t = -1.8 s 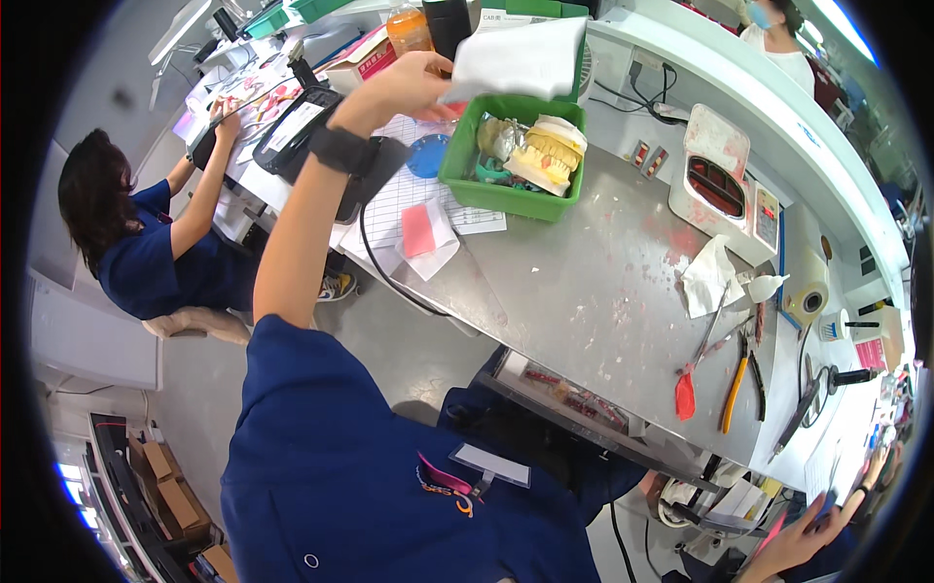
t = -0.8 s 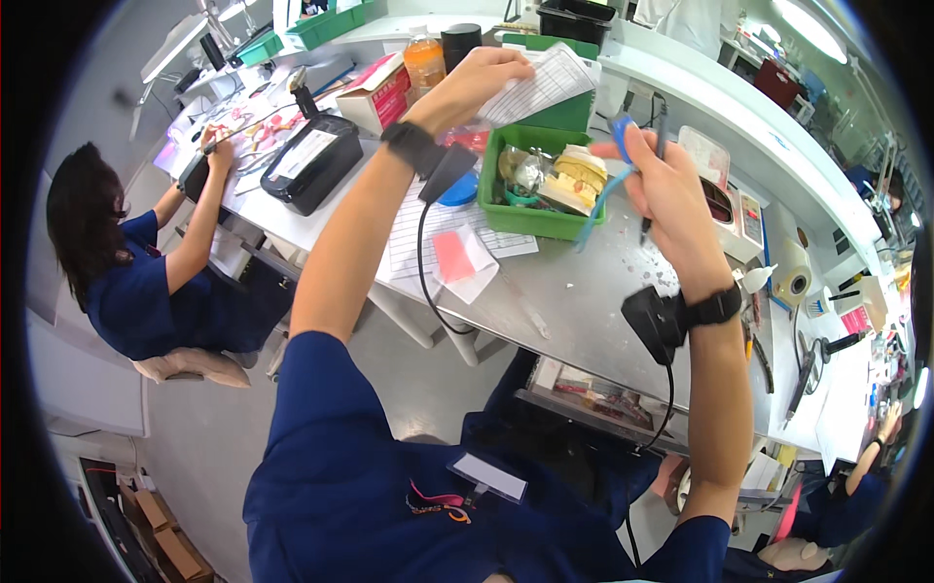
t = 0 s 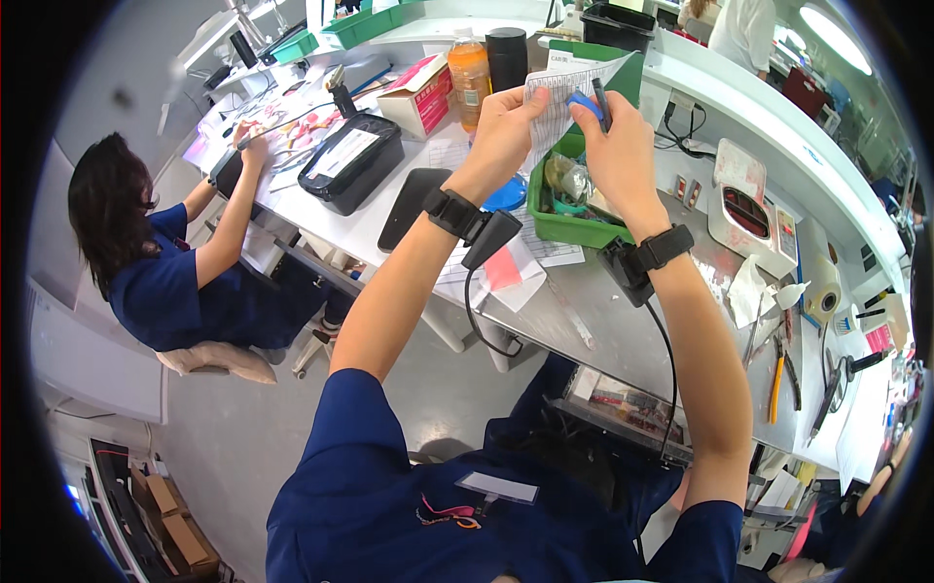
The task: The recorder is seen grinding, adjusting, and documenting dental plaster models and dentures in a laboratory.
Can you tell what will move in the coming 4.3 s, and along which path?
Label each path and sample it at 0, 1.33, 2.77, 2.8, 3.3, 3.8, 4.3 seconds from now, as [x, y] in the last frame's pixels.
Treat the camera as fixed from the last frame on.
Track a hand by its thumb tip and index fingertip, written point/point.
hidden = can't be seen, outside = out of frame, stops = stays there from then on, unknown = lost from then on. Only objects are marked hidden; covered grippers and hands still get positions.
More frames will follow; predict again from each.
green plastic bin of dental models: [581, 201] [581, 201] [581, 201] [581, 201] [581, 201] [584, 190] [564, 186]
printed paper work order form: [566, 95] [568, 94] [546, 55] [547, 55] [540, 81] [540, 81] [512, 97]
black pen: [601, 105] [844, 498] [600, 146] [601, 146] [787, 307] hidden hidden
small blue stamp with strap: [584, 105] hidden hidden hidden hidden hidden [790, 476]
left hand: [545, 88]/[565, 93] [530, 143]/[532, 132] [524, 86]/[527, 79] [522, 87]/[525, 80] [485, 131]/[486, 106] [505, 167]/[503, 171] [478, 184]/[475, 183]
right hand: [580, 108]/[596, 112] [854, 480]/[837, 477] [553, 109]/[559, 113] [553, 110]/[558, 114] [742, 262]/[740, 267] [779, 476]/[772, 488] [768, 505]/[768, 509]

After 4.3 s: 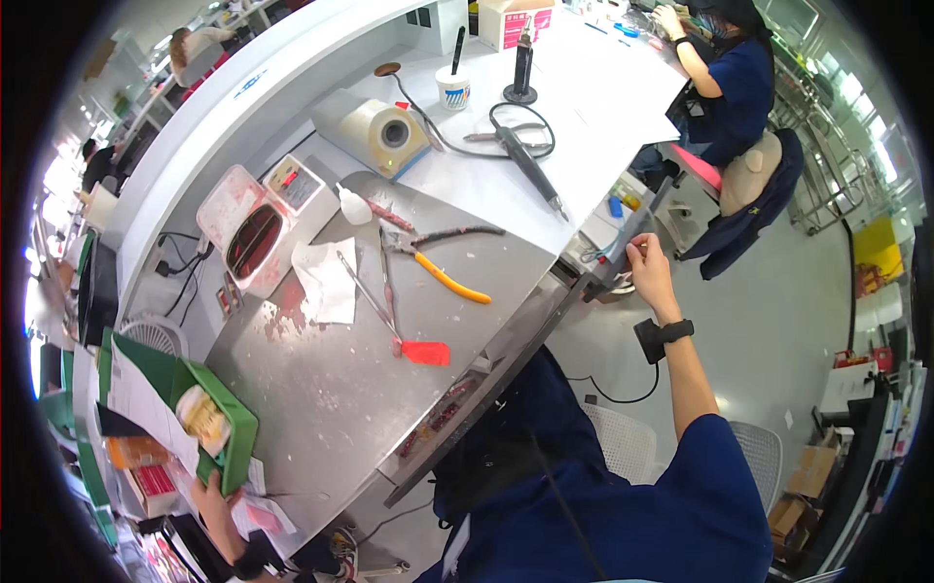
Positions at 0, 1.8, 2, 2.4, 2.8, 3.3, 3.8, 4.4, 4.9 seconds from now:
green plastic bin of dental models: [209, 426] [654, 199] [744, 181] [837, 238] [852, 220] [847, 181] [807, 122] [751, 57] outside
printed paper work order form: [146, 404] [547, 78] [683, 77] [828, 175] [860, 189] [852, 162] [807, 108] [755, 42] outside
gray supply drawer: [613, 226] [694, 192] hidden hidden hidden hidden hidden hidden hidden
left hand: [210, 470]/[211, 466] [656, 205]/[632, 209] [770, 175]/[755, 178] [846, 189]/[836, 187] [845, 182]/[842, 183] [842, 151]/[838, 153] [802, 99]/[798, 99] [737, 34]/[737, 41] [707, 93]/[707, 93]

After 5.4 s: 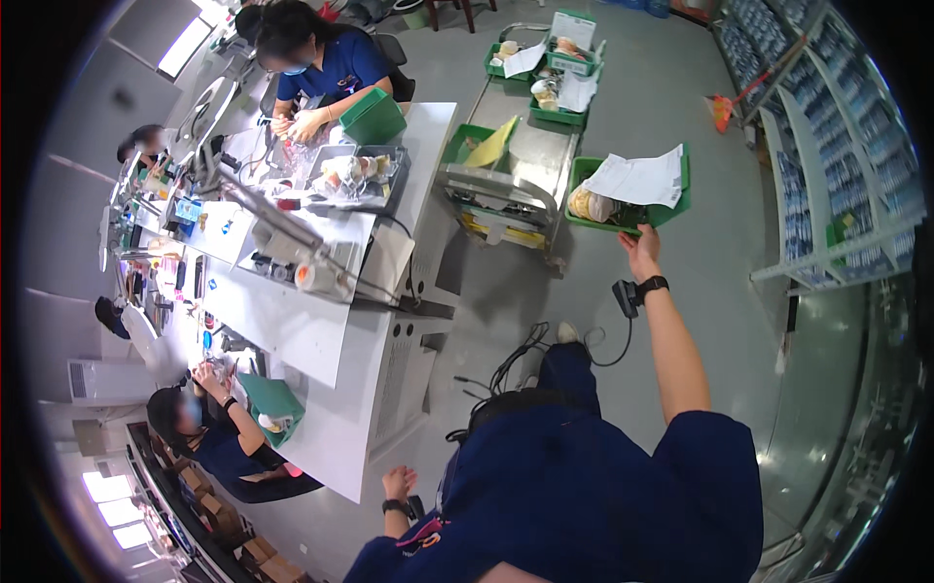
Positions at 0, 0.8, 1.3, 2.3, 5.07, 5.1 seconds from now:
green plastic bin of dental models: [613, 197] [573, 150] hidden hidden hidden hidden
printed paper work order form: [639, 178] [583, 146] hidden hidden hidden hidden
left hand: [402, 467]/[404, 467] [541, 514]/[534, 508] [562, 505]/[581, 497] [617, 520]/[622, 518] [170, 420]/[173, 421] [169, 416]/[172, 417]
right hand: [639, 224]/[639, 221] [595, 213]/[590, 221] [513, 297]/[512, 293] outside [197, 365]/[200, 364] [198, 366]/[201, 367]

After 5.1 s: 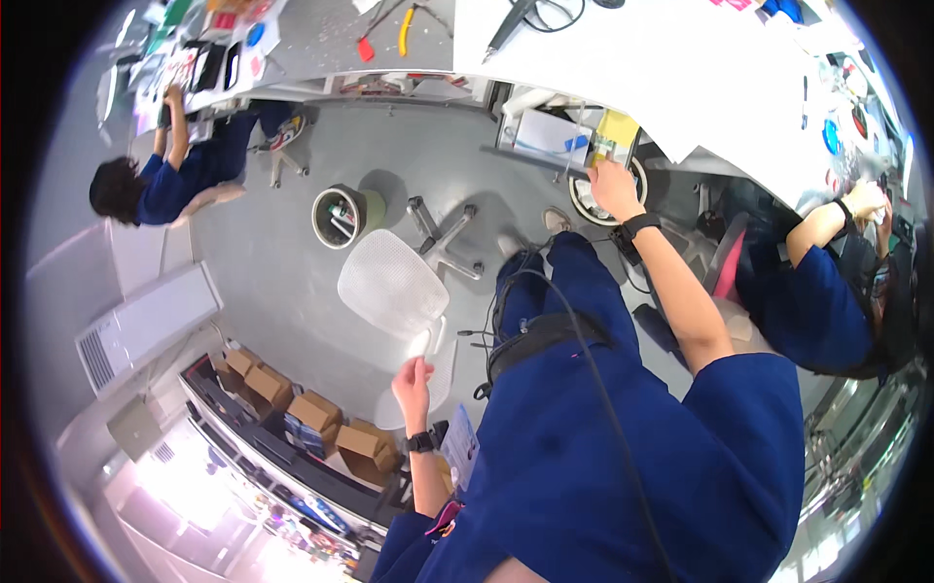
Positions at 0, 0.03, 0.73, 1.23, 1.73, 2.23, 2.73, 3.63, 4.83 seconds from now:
small blue stamp with strap: [578, 143] [578, 143] [592, 128] hidden hidden hidden hidden hidden hidden
small white paper sheet: [546, 134] [546, 134] [570, 174] [564, 173] [566, 169] [551, 142] stops
small black lens cap: hidden hidden hidden hidden [564, 156] [611, 155] [609, 210] [626, 237] hidden
left hand: [421, 360]/[424, 357] [417, 348]/[421, 346] [546, 181]/[553, 174] [534, 184]/[541, 177] [541, 179]/[546, 169] [613, 192]/[604, 156] [602, 214]/[609, 204] [627, 296]/[639, 226] [446, 160]/[452, 159]
right hand: [591, 168]/[601, 168] [591, 171]/[599, 174] [607, 151]/[608, 145] [568, 179]/[564, 168] [561, 161]/[565, 153] [619, 158]/[618, 159] [670, 150]/[648, 147] [666, 154]/[652, 156] [530, 135]/[550, 139]

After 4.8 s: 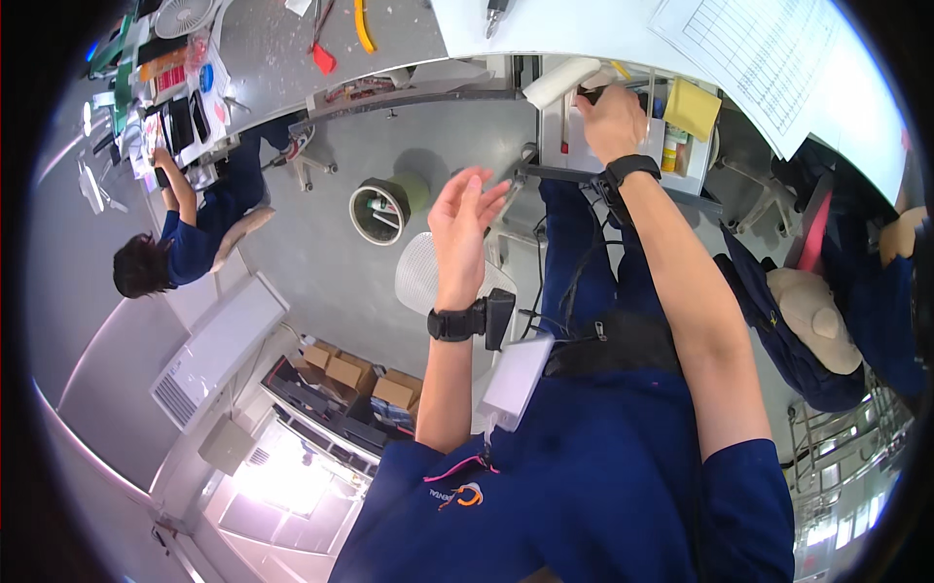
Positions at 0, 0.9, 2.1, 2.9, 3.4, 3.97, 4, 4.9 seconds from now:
small black lens cap: [590, 96] [566, 96] [562, 287] hidden hidden hidden hidden hidden
left hand: [473, 181]/[482, 172] [475, 141]/[488, 127] [549, 140]/[590, 129] [532, 116]/[568, 111] [545, 112]/[579, 107] [566, 273]/[576, 227] [558, 300]/[570, 244] [649, 254]/[646, 224]
right hand: [575, 106]/[601, 107] [562, 102]/[577, 82] [569, 290]/[553, 280] [564, 351]/[575, 258] [572, 324]/[600, 251] [596, 333]/[615, 253] [595, 337]/[612, 255] [626, 122]/[637, 110]

